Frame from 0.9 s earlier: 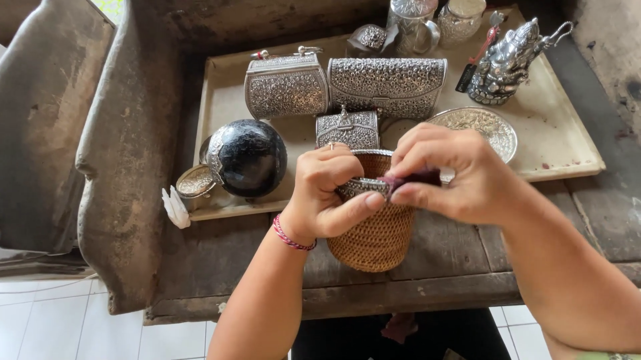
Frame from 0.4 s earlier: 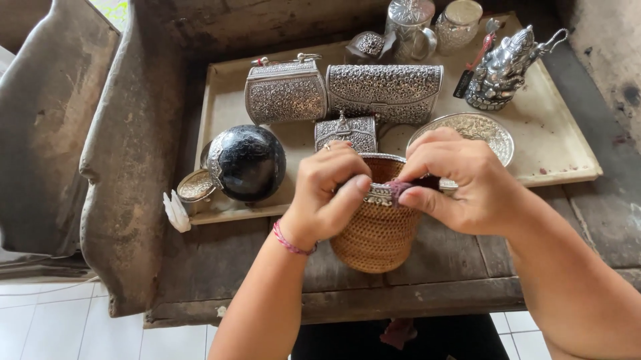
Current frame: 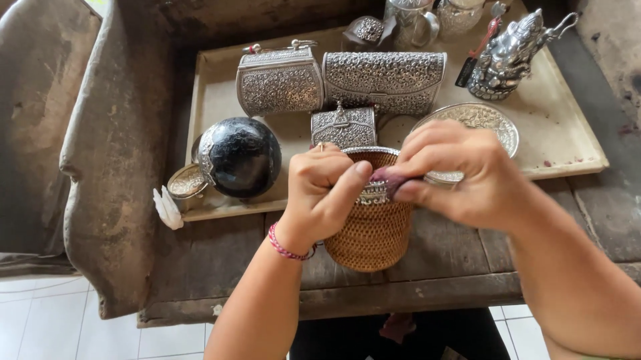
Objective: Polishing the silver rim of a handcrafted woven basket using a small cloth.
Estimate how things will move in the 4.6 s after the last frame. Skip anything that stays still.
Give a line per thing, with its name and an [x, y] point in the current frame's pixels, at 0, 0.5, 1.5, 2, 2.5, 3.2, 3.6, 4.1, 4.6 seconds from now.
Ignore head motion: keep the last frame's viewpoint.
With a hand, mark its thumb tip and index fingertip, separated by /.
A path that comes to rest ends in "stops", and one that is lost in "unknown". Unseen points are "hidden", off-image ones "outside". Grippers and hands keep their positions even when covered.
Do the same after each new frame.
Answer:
small purple polishing cloth: [393, 180] [391, 182] [388, 189] [395, 194] [396, 187] [416, 176] [414, 186] [417, 190] [417, 184]
left hand: [366, 163]/[331, 199] [367, 165]/[334, 197] [369, 165]/[340, 201] [375, 170]/[356, 205] [374, 167]/[350, 201] [365, 166]/[335, 198] [372, 169]/[342, 201] [371, 171]/[341, 202] [366, 168]/[337, 198]
right hand: [393, 198]/[387, 176] [395, 202]/[391, 180] [387, 212]/[387, 200] [385, 212]/[397, 199] [388, 204]/[401, 190] [421, 197]/[432, 181] [405, 208]/[431, 195] [411, 216]/[403, 187] [414, 210]/[403, 181]

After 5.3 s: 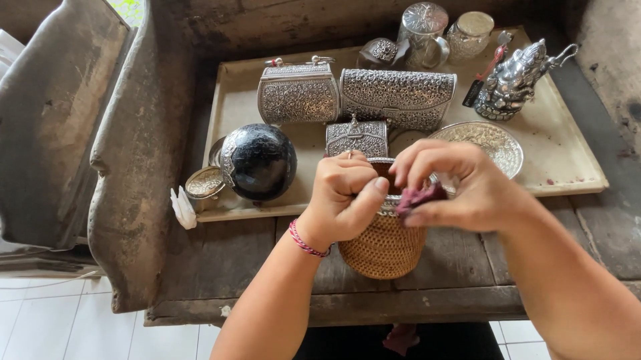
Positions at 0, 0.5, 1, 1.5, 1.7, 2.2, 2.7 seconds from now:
small purple polishing cloth: [418, 200] [428, 182] [418, 206] [420, 200] [428, 199] [420, 200] [419, 202]
left hand: [384, 177]/[354, 203] [366, 166]/[339, 190] [396, 183]/[368, 214] [389, 178]/[359, 209] [389, 181]/[357, 208] stops
right hand: [408, 227]/[408, 202] [423, 201]/[416, 187] [396, 229]/[427, 215] [403, 227]/[418, 208] [420, 224]/[415, 208] [409, 230]/[414, 213] [408, 232]/[412, 216]

